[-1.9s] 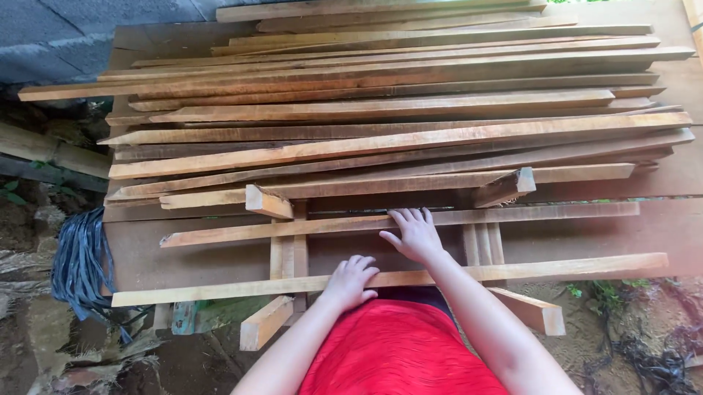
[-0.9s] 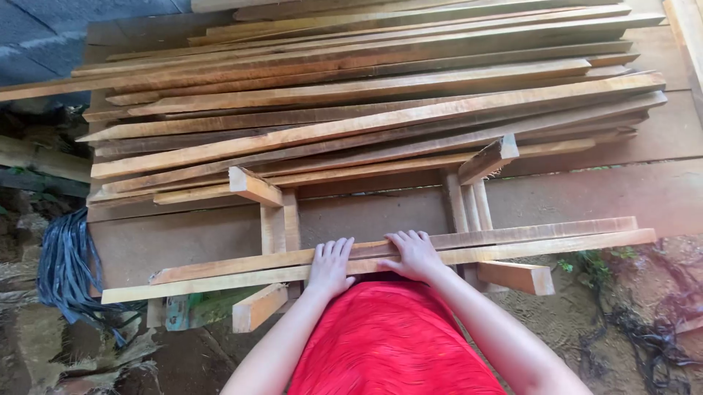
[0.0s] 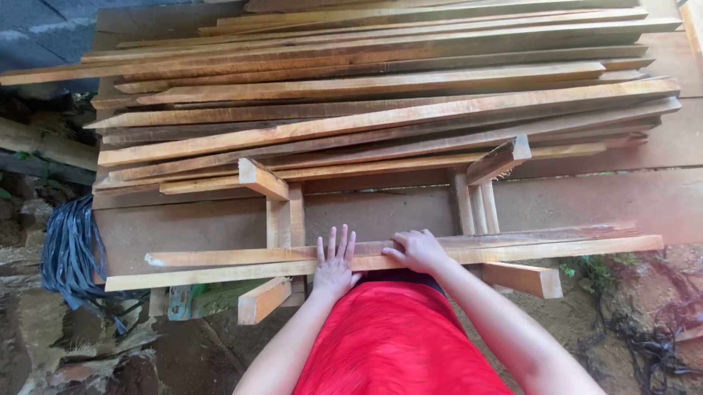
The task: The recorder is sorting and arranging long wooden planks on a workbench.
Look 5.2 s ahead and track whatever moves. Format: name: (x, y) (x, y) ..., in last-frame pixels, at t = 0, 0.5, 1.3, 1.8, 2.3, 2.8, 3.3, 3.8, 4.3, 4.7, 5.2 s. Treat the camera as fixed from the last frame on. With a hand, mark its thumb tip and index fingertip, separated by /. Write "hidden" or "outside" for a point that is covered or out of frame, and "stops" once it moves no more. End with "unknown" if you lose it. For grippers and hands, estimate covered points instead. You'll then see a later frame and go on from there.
brown plank with chipped end: (393, 247) (393, 245) (390, 245) (393, 243) (397, 247) (396, 252) (399, 260) stops
pale yellow plank: (384, 262) (384, 263) (381, 261) (386, 259) (386, 213) (386, 197) (390, 229) (394, 245) stops
left hand: (363, 277)/(351, 233) (365, 276)/(350, 233) (360, 275)/(350, 234) (355, 275)/(354, 239) (362, 229)/(362, 215) (362, 266)/(367, 250) (363, 272)/(365, 241) (367, 266)/(362, 240) (364, 272)/(350, 227) (366, 266)/(344, 234) (362, 269)/(347, 238)
right hand: (385, 247)/(399, 242) (384, 250)/(397, 240) (381, 273)/(384, 235) (391, 271)/(387, 252) (393, 226)/(394, 213) (380, 208)/(384, 189) (382, 237)/(391, 224) (381, 255)/(395, 240) (378, 257)/(393, 244) (376, 249)/(388, 235) (374, 250)/(392, 242)

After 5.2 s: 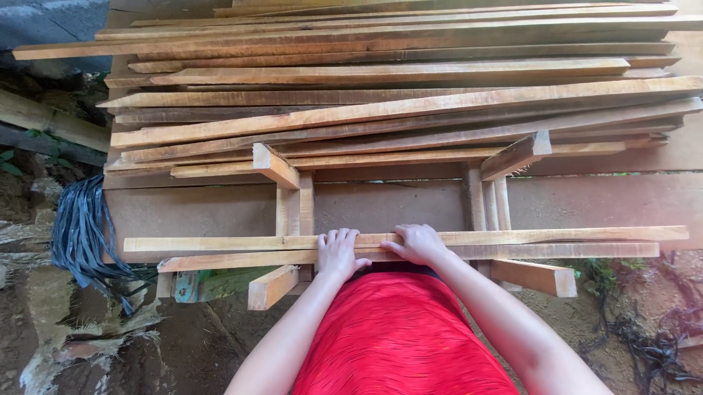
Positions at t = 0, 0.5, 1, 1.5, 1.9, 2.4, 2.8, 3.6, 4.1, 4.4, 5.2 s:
long orange-tan plank: (406, 110) (406, 110) (406, 110) (406, 110) (409, 113) (408, 117) (408, 117) (404, 117) (410, 101) (400, 162) (398, 191)
left hand: (369, 263)/(355, 232) (369, 262)/(351, 217) (367, 256)/(350, 232) (370, 215)/(351, 226) (370, 122)/(358, 113) (342, 69)/(322, 38) (348, 76)/(323, 46) (365, 130)/(350, 110) (363, 107)/(359, 85) (360, 172)/(358, 147) (381, 247)/(380, 233)
right hand: (382, 245)/(400, 238) (383, 235)/(400, 226) (381, 246)/(400, 232) (386, 223)/(403, 226) (420, 111)/(430, 102) (427, 62)/(449, 26) (426, 64)/(448, 30) (416, 119)/(433, 99) (438, 106)/(445, 84) (454, 166)/(462, 137) (393, 204)/(399, 181)

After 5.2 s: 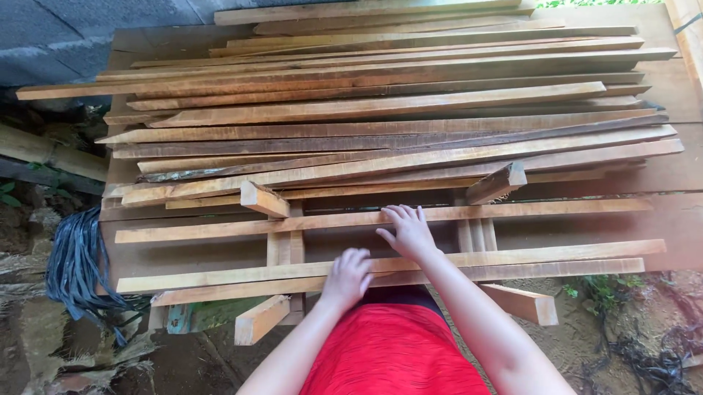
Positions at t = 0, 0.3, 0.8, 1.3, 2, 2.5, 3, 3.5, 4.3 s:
pale yellow plank: (393, 264) (391, 268) (389, 272) (387, 271) (387, 270) (387, 266) (355, 223) stops
long orange-tan plank: (384, 217) (384, 227) (387, 255) (388, 253) (392, 246) (395, 251) (378, 220) (390, 250) (384, 264)
left hand: (368, 274)/(368, 261) (362, 293)/(367, 278) (364, 294)/(369, 278) (365, 296)/(368, 277) (364, 298)/(369, 279) (365, 300)/(367, 281) (366, 299)/(367, 283) (366, 300)/(365, 282) (363, 295)/(363, 288)
right hand: (379, 232)/(385, 209) (380, 239)/(382, 221) (381, 263)/(389, 247) (379, 261)/(391, 244) (376, 254)/(388, 237) (375, 270)/(386, 245) (378, 232)/(391, 217) (371, 260)/(379, 251) (373, 267)/(382, 255)

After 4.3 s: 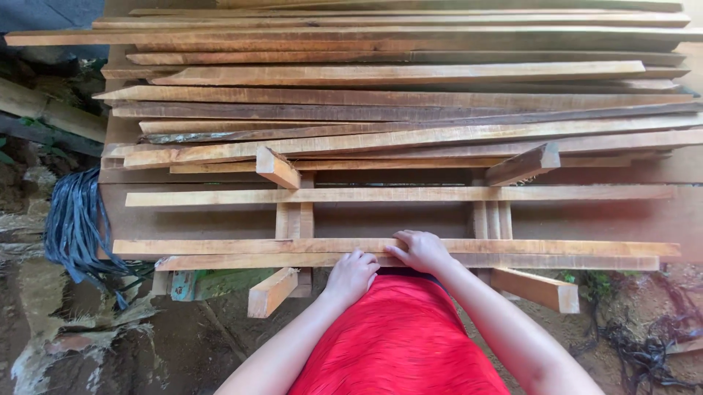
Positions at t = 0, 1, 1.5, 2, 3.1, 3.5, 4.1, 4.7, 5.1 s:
pale yellow plank: (400, 194) (400, 194) (400, 194) (400, 194) (404, 229) (399, 221) (401, 230) stops
left hand: (375, 276)/(375, 268) (369, 265)/(357, 231) (369, 267)/(354, 224) (369, 263)/(353, 232) (367, 269)/(364, 255) stops
right hand: (388, 249)/(397, 236) (390, 245)/(406, 241) (391, 248)/(408, 242) (391, 250)/(402, 236) (388, 236)/(407, 231) (390, 235)/(407, 225) (389, 239)/(403, 229) (383, 232)/(392, 223) (382, 234)/(392, 223)

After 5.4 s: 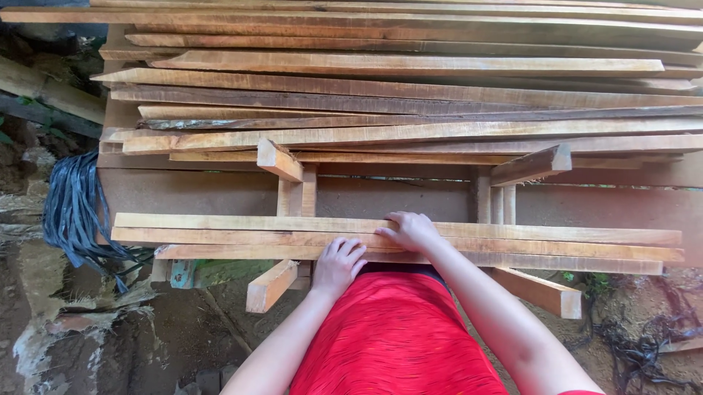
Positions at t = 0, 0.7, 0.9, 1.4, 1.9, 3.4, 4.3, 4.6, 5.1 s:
shorter plank with pointed tip: (405, 64) (405, 64) (405, 64) (405, 64) (405, 64) (389, 209) (395, 196) (397, 210) (399, 204)
left hand: (365, 263)/(363, 249) (379, 212)/(364, 208) (386, 153)/(371, 130) (374, 152)/(360, 117) (377, 105)/(361, 78) (347, 224)/(335, 198) (364, 206)/(348, 184) (371, 248)/(355, 207) (361, 260)/(360, 225)
right hand: (377, 231)/(388, 219) (384, 204)/(393, 198) (413, 147)/(426, 132) (412, 144)/(435, 111) (434, 87)/(454, 59) (422, 224)/(435, 201) (408, 206)/(423, 188) (407, 216)/(420, 201) (395, 215)/(409, 202)

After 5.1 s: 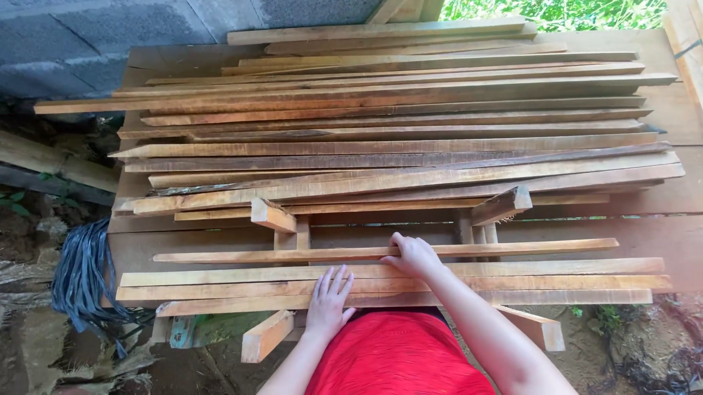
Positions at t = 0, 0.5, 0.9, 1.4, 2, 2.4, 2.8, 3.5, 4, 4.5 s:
left hand: (354, 309)/(350, 274) (355, 309)/(349, 275) (354, 309)/(349, 274) (354, 309)/(349, 274) (353, 308)/(349, 273) (354, 307)/(349, 272) (355, 310)/(349, 272) (360, 307)/(351, 271) (362, 307)/(354, 249) (364, 311)/(358, 261)
right hand: (383, 262)/(396, 249) (378, 254)/(388, 252) (378, 260)/(390, 247) (379, 256)/(390, 250) (378, 255)/(386, 244) (386, 235)/(391, 239) (385, 258)/(401, 253) (386, 259)/(398, 248) (375, 271)/(391, 244) (376, 275)/(398, 258)

